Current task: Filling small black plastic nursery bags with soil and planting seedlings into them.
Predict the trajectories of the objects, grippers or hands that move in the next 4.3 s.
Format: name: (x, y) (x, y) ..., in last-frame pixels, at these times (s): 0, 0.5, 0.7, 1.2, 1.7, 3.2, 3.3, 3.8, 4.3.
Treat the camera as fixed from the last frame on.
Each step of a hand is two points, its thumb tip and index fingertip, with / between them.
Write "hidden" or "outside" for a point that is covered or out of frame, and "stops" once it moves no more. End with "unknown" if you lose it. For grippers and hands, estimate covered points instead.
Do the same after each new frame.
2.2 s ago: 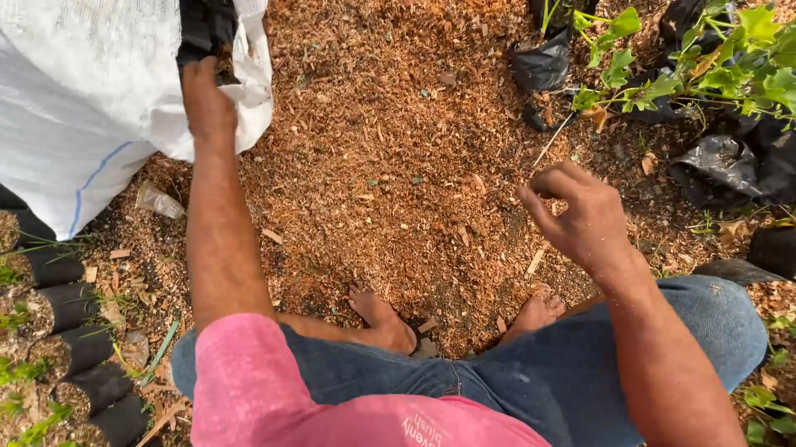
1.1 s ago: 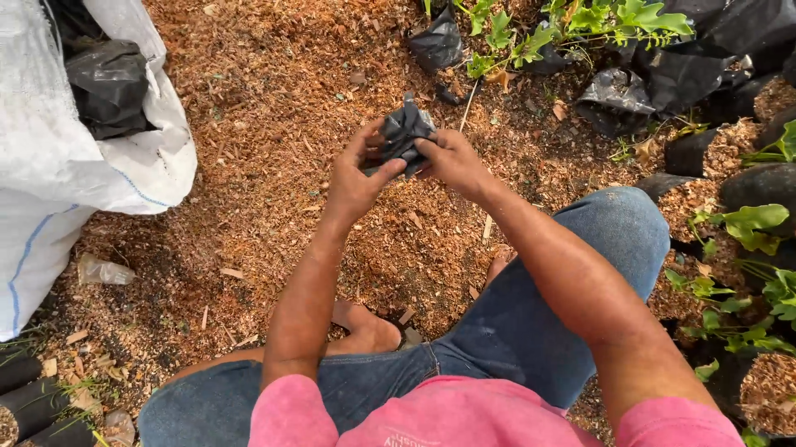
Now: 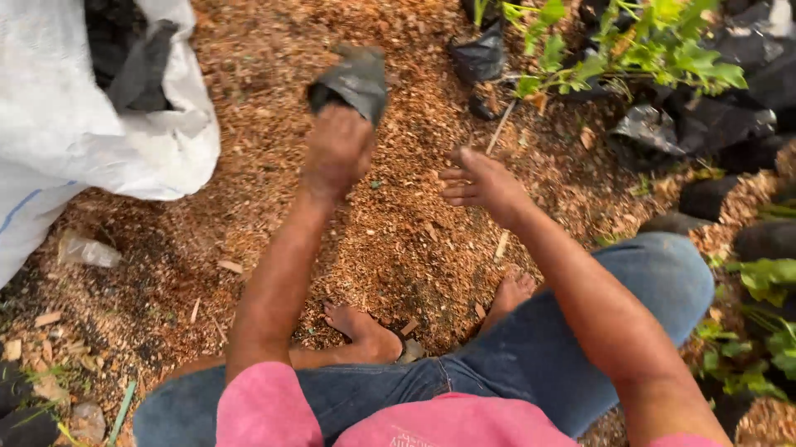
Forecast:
black plastic nursery bag: (352, 84) (473, 151) (460, 156) (459, 173) (436, 195) stops
left hand: (367, 131)/(364, 135) (457, 164)/(454, 163) (438, 181)/(428, 188) (476, 203)/(450, 162) (455, 206)/(460, 187) (350, 176)/(304, 157) (357, 183)/(311, 160) (385, 176)/(378, 184) (415, 155)/(413, 143)
right hand: (466, 150)/(454, 150) (481, 159)/(483, 134) (492, 150)/(492, 143) (504, 147)/(504, 134) (473, 185)/(469, 171) (473, 209)/(461, 201) (472, 210)/(460, 197) (459, 210)/(452, 183) (464, 216)/(458, 193)

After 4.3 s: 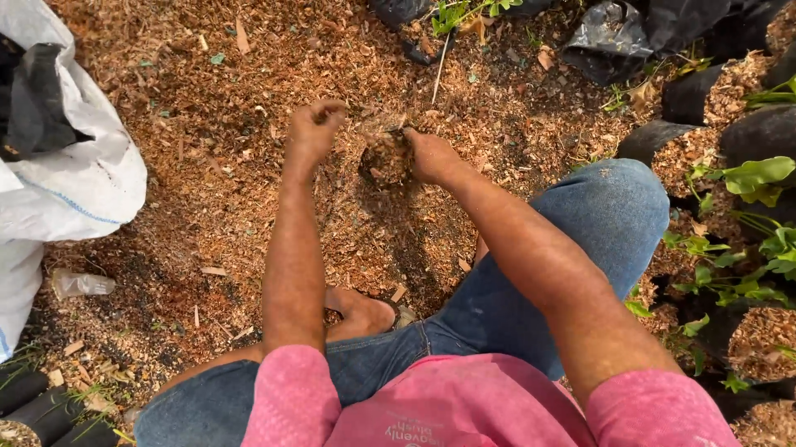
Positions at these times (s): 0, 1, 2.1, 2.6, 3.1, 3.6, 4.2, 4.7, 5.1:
black plastic nursery bag: (387, 159) (385, 159) (412, 157) (414, 146) (470, 79) (452, 64) (464, 52) (472, 43) (460, 55)
left hand: (347, 120)/(343, 106) (342, 190)/(337, 167) outside (303, 160)/(292, 130) (469, 137)/(459, 136) (455, 190)/(444, 144) (334, 81)/(337, 79) (403, 101)/(401, 95) (358, 87)/(349, 80)
right hand: (420, 171)/(410, 147) (420, 167)/(405, 142) (441, 163)/(408, 150) (451, 151)/(424, 137) (507, 99)/(506, 55) (493, 88)/(488, 29) (507, 75)/(503, 26) (510, 65)/(513, 7) (496, 76)/(505, 20)

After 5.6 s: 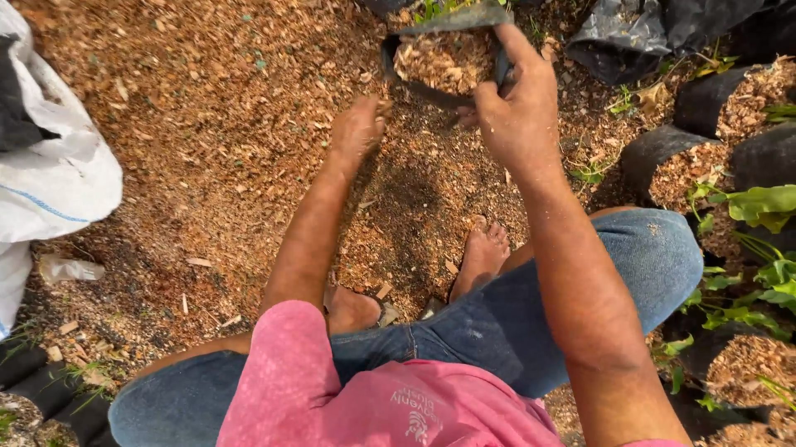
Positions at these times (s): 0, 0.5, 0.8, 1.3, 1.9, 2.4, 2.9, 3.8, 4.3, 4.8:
black plastic nursery bag: (445, 58) (405, 107) (381, 161) (371, 161) (371, 139) (385, 159) (378, 152) (376, 151) (373, 154) (383, 168)
small black plastic seedling bag: (415, 28) (415, 28) (415, 28) (415, 28) (415, 28) (415, 28) (415, 28) (415, 28) (415, 28) (406, 60)
pale flat wood stick: hidden (476, 156) (274, 264) (105, 275) stops
left hand: (384, 110)/(393, 116) (469, 158)/(462, 159) (250, 282)/(249, 280) (352, 184)/(352, 191) (389, 160)/(387, 146) (372, 179)/(374, 155) (362, 172)/(352, 150) (383, 168)/(385, 165) (374, 173)/(376, 162) (439, 21)/(420, 1)
right hand: (488, 88)/(499, 13) (453, 114)/(435, 61) (421, 159)/(399, 128) (406, 148)/(422, 148) (406, 146)/(419, 143) (404, 147)/(420, 143) (412, 163)/(424, 156) (400, 150)/(408, 150) (401, 149)/(417, 150) (433, 124)/(437, 134)

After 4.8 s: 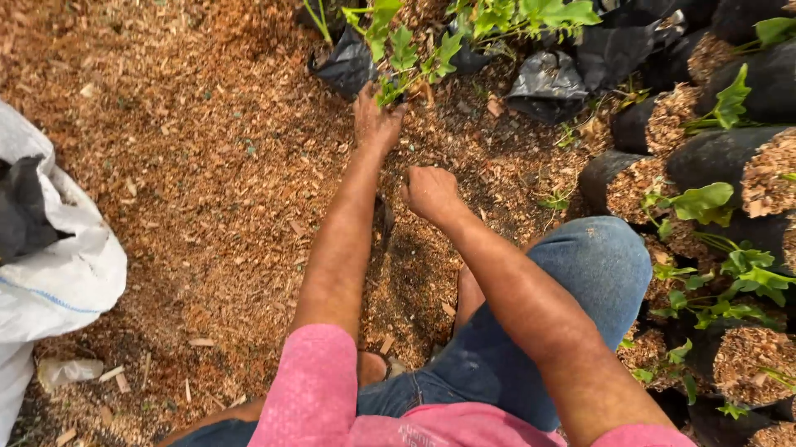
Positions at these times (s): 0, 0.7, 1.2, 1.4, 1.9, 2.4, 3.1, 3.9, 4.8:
black plastic nursery bag: (381, 219) (381, 219) (381, 219) (381, 219) (381, 219) (381, 219) (381, 219) (365, 221) (360, 219)
green leafy seedling: (391, 91) (300, 179) (311, 195) (275, 208) (331, 150) (352, 114) (301, 179) (346, 204) (366, 220)
small black plastic seedling bag: (378, 136) (371, 181) (363, 199) (422, 153) hidden hidden hidden hidden hidden
left hand: (401, 105)/(384, 91) (350, 185)/(352, 193) (347, 192)/(356, 194) (291, 184)/(301, 192) (365, 180)/(363, 167) (398, 162)/(379, 139) (370, 186)/(351, 174) (356, 217)/(332, 213) (340, 248)/(342, 226)
right hand: (409, 185)/(414, 193) (375, 198)/(393, 159) (393, 206)/(396, 198) (458, 143)/(458, 150) (398, 186)/(407, 149) (415, 153)/(414, 136) (419, 161)/(418, 146) (403, 223)/(401, 222) (394, 221)/(404, 218)

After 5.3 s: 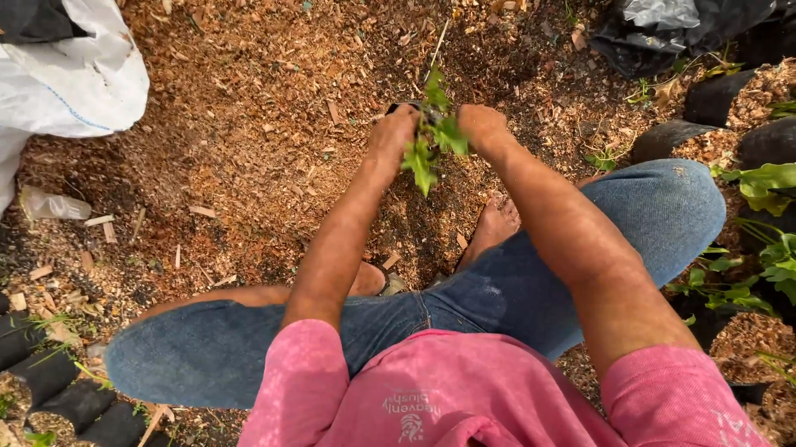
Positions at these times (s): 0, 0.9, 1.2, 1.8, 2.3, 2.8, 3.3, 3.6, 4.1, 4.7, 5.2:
black plastic nursery bag: (419, 130) (411, 131) (418, 124) (421, 126) (436, 127) (423, 133) (424, 126) (419, 123) (435, 118) (434, 124) (436, 117)
green leafy seedling: (430, 134) (440, 122) (441, 126) (441, 126) (441, 126) (441, 126) (441, 126) (441, 126) (451, 150) (440, 114) (442, 86)
left hand: (427, 120)/(419, 118) (370, 108)/(379, 117) (300, 95)/(258, 81) (330, 104)/(296, 112) (419, 99)/(420, 134) (406, 109)/(401, 87) (360, 142)/(354, 123) (424, 104)/(408, 85) (410, 121)/(411, 106) (372, 151)/(367, 122) (430, 122)/(400, 110)
right hand: (456, 133)/(463, 137) (453, 123)/(439, 98) (459, 119)/(446, 105) (445, 131)/(453, 116) (449, 127)/(458, 126) (446, 122)/(451, 126) (456, 111)/(451, 100) (447, 107)/(456, 106) (464, 117)/(461, 102) (452, 124)/(447, 81) (440, 110)/(448, 97)

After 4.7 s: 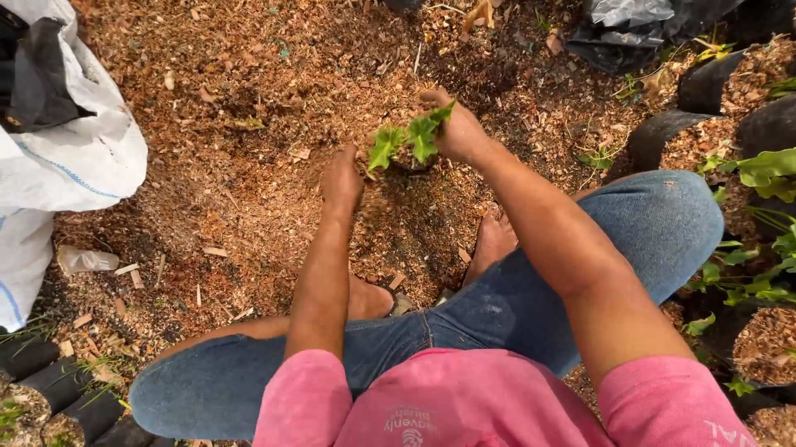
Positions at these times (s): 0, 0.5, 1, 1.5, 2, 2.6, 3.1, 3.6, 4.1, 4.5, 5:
green leafy seedling: (410, 137) (411, 109) (430, 132) (422, 129) (405, 153) (400, 137) (395, 131) (397, 147) (406, 131) (420, 130) (413, 135)
left hand: (358, 175)/(351, 149) (404, 144)/(377, 135) (425, 144)/(406, 135) (432, 154)/(384, 135) (404, 102)/(373, 92) (424, 157)/(386, 124) (432, 155)/(391, 128) (423, 158)/(389, 144) (419, 154)/(389, 131) (410, 141)/(402, 119) (412, 144)/(410, 118)
right hand: (429, 142)/(419, 102) (420, 128)/(428, 115) (430, 133)/(442, 117) (439, 126)/(436, 119) (431, 151)/(432, 156) (434, 146)/(435, 161) (431, 140)/(435, 148) (428, 135)/(428, 131) (430, 122)/(432, 119) (437, 144)/(438, 156) (435, 132)/(445, 137)

